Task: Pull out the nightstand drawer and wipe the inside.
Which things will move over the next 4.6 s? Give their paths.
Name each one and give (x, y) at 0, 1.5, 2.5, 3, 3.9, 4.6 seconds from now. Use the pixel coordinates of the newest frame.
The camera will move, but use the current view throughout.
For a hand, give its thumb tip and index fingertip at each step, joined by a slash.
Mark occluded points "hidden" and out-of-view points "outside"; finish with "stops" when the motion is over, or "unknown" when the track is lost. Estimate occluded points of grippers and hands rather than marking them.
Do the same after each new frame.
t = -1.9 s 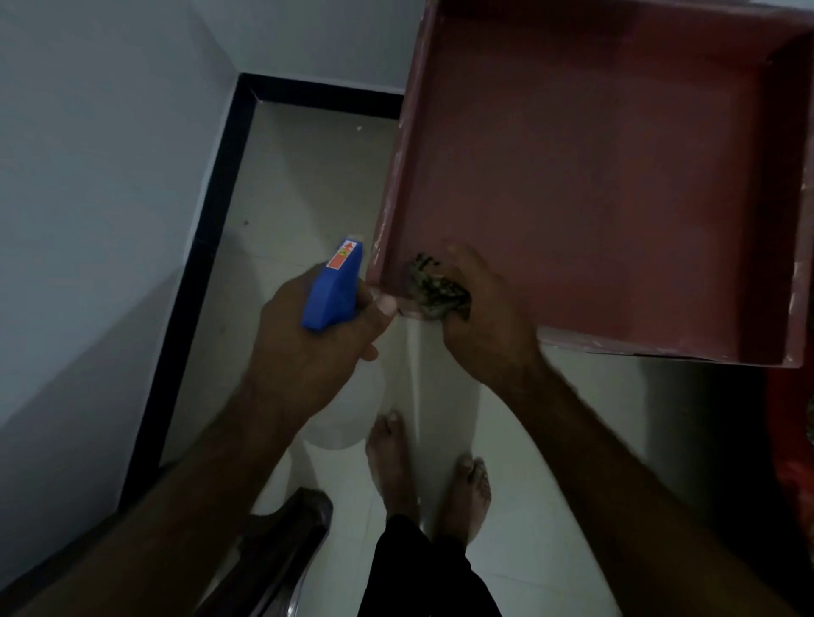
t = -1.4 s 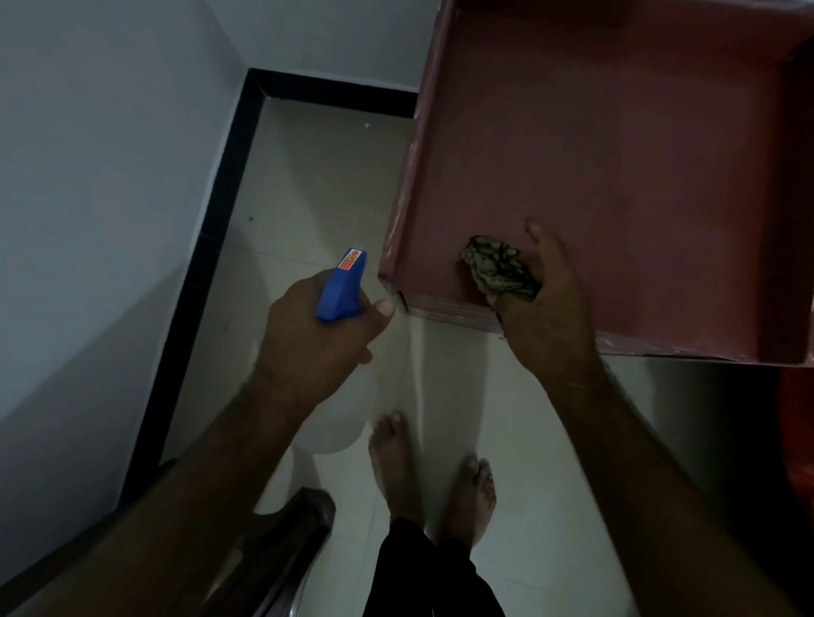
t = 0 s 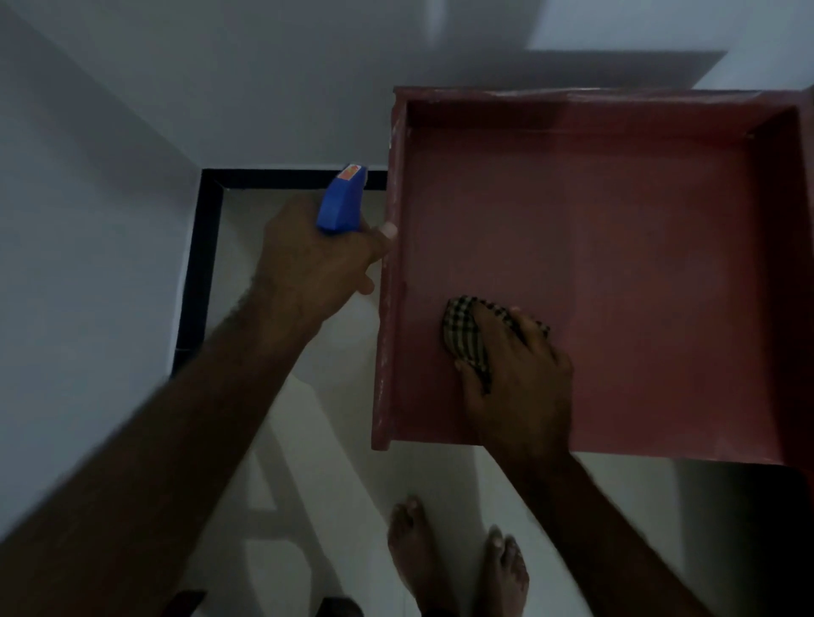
spray bottle with blue trigger head: (341, 207) (273, 422) (281, 410) (290, 388) (293, 335) (295, 297)
dark checkered cloth: (473, 333) (394, 452) (387, 383) (381, 345) (387, 306) (392, 273)
left hand: (386, 228)/(360, 239) (329, 421)/(310, 435) (335, 412)/(315, 420) (342, 389)/(321, 394) (347, 328)/(328, 342) (346, 289)/(329, 304)
right hand: (466, 364)/(481, 309) (437, 491)/(378, 452) (420, 414)/(380, 361) (412, 390)/(381, 324) (420, 329)/(386, 275) (430, 308)/(388, 251)

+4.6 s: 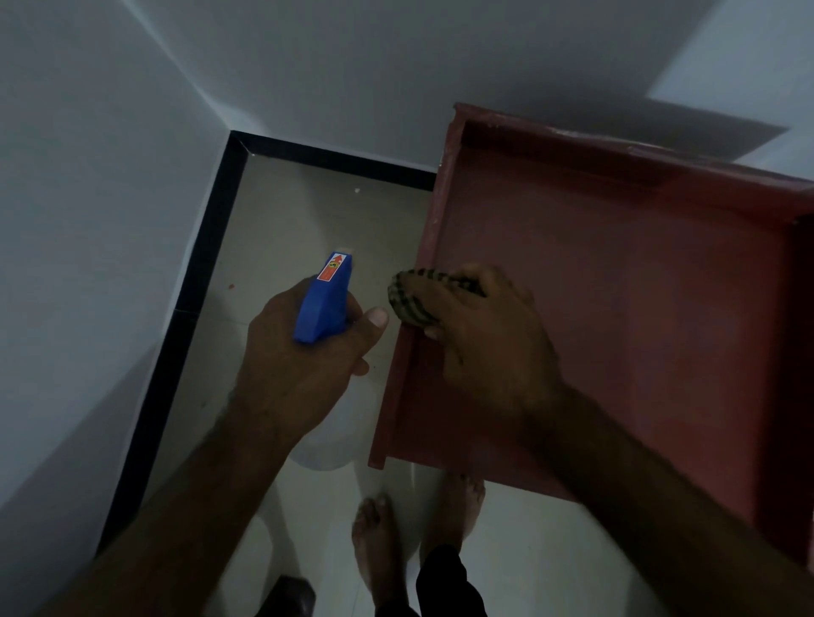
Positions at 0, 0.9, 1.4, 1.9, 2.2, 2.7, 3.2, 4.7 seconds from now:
spray bottle with blue trigger head: (323, 308) (341, 250) (346, 213) (334, 188) (349, 159) (365, 142) (394, 131) (559, 173)
dark checkered cloth: (420, 294) (432, 217) (435, 211) (437, 188) (445, 113) (459, 101) (532, 115) (612, 256)
left hand: (375, 310)/(355, 320) (396, 252)/(374, 263) (401, 218)/(378, 234) (390, 194)/(368, 207) (400, 174)/(380, 187) (415, 156)/(396, 170) (442, 148)/(420, 161) (603, 197)/(559, 211)
right hand: (449, 335)/(420, 273) (457, 260)/(443, 189) (453, 248)/(444, 184) (451, 224)/(455, 153) (460, 154)/(462, 84) (469, 144)/(482, 85) (523, 161)/(550, 100) (606, 292)/(630, 241)

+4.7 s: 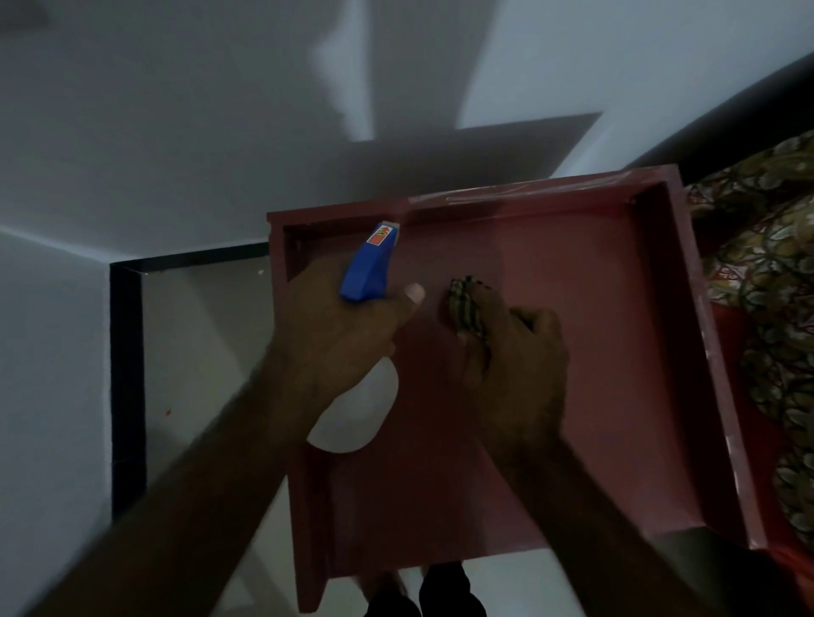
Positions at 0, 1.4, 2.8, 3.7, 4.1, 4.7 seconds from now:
spray bottle with blue trigger head: (368, 271) (531, 238) (335, 258) (377, 272) (402, 264) (442, 241)
dark checkered cloth: (468, 309) (578, 319) (408, 202) (487, 197) (514, 194) (512, 194)
left hand: (415, 282)/(386, 302) (576, 255)/(537, 268) (405, 256)/(389, 269) (437, 271)/(414, 283) (460, 270)/(434, 284) (497, 248)/(465, 268)
right hand: (476, 343)/(477, 291) (574, 346)/(589, 298) (400, 235)/(411, 178) (499, 229)/(511, 163) (522, 229)/(534, 165) (523, 232)/(537, 166)

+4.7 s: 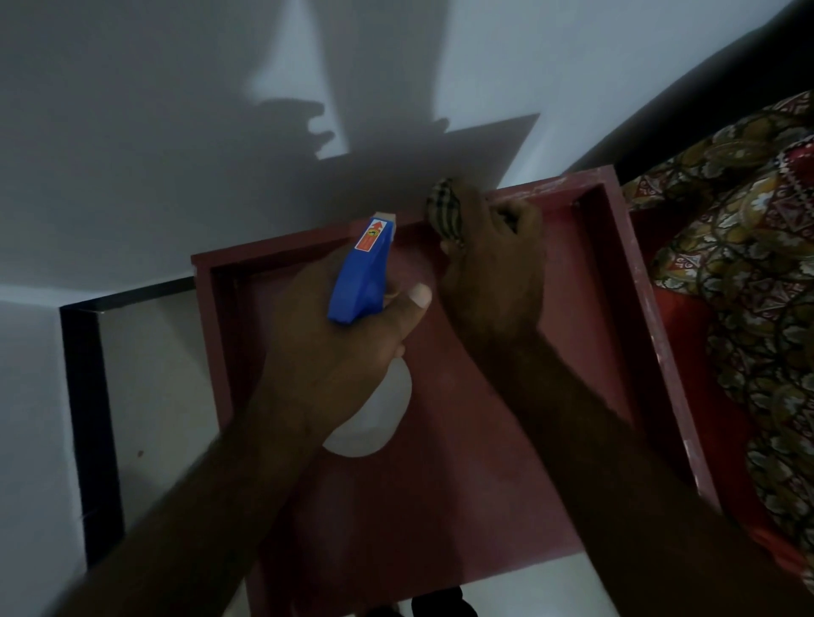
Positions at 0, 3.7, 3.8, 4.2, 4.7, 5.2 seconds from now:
spray bottle with blue trigger head: (361, 280) hidden (549, 327) (574, 339) (605, 400) (620, 448)
dark checkered cloth: (448, 211) (776, 320) (781, 324) (756, 318) (762, 324) (752, 327)
right hand: (463, 249)/(468, 181) (749, 322)/(806, 268) (759, 326)/(811, 278) (739, 319)/(780, 274) (752, 328)/(793, 284) (735, 331)/(771, 276)

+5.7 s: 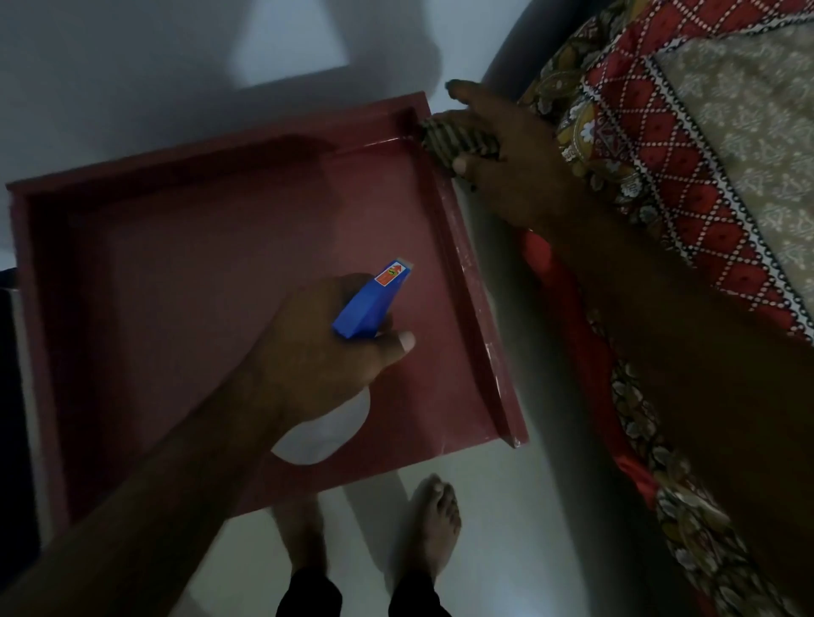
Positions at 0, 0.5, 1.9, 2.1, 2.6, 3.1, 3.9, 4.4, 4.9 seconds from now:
spray bottle with blue trigger head: (368, 308) (364, 349) (344, 364) (348, 365) (358, 366) (365, 369) (373, 401) (376, 437) (381, 467)
dark checkered cloth: (458, 142) (446, 165) (470, 240) (487, 287) (493, 299) (503, 323) (510, 362) (512, 378) (514, 383)
left hand: (409, 332)/(373, 335) (408, 369)/(370, 374) (388, 389)/(353, 385) (391, 388)/(356, 384) (404, 392)/(365, 389) (405, 396)/(366, 396) (415, 434)/(379, 434) (424, 470)/(388, 466) (435, 498)/(391, 491)
right hand: (464, 164)/(457, 92) (462, 180)/(428, 111) (479, 257)/(468, 197) (497, 303)/(487, 240) (500, 315)/(488, 248) (511, 345)/(497, 275) (515, 385)/(504, 318) (528, 399)/(509, 330) (534, 406)/(513, 337)

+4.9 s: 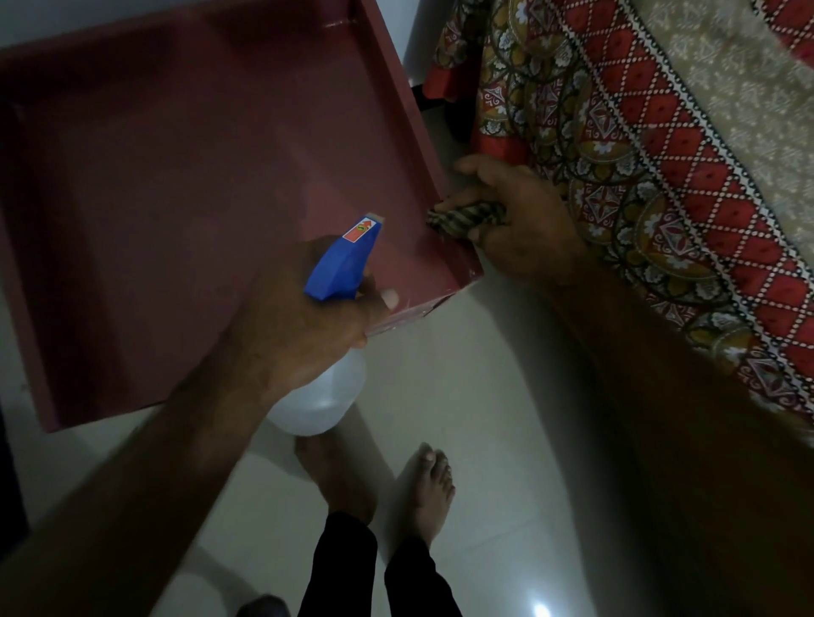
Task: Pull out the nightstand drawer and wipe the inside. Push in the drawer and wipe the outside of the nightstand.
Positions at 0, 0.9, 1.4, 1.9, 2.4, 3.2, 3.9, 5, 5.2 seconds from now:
spray bottle with blue trigger head: (341, 267) (356, 356) (306, 472) (304, 500) (318, 503) (293, 471) (245, 498) (164, 516) (171, 507)
dark checkered cloth: (464, 219) (491, 292) (475, 430) (440, 412) (423, 416) (376, 428) (353, 450) (331, 446) (325, 432)
left hand: (393, 290)/(353, 296) (406, 382)/(368, 380) (365, 483)/(333, 488) (361, 497)/(341, 503) (361, 485)/(350, 495) (325, 452)/(315, 448) (273, 475)/(271, 482) (195, 484)/(199, 495) (203, 478)/(205, 488)
right hand: (485, 238)/(459, 172) (505, 325)/(488, 266) (495, 402)/(494, 378) (438, 400)/(447, 359) (453, 394)/(417, 382) (379, 420)/(367, 388) (356, 448)/(335, 428) (331, 438)/(305, 424) (345, 400)/(303, 413)

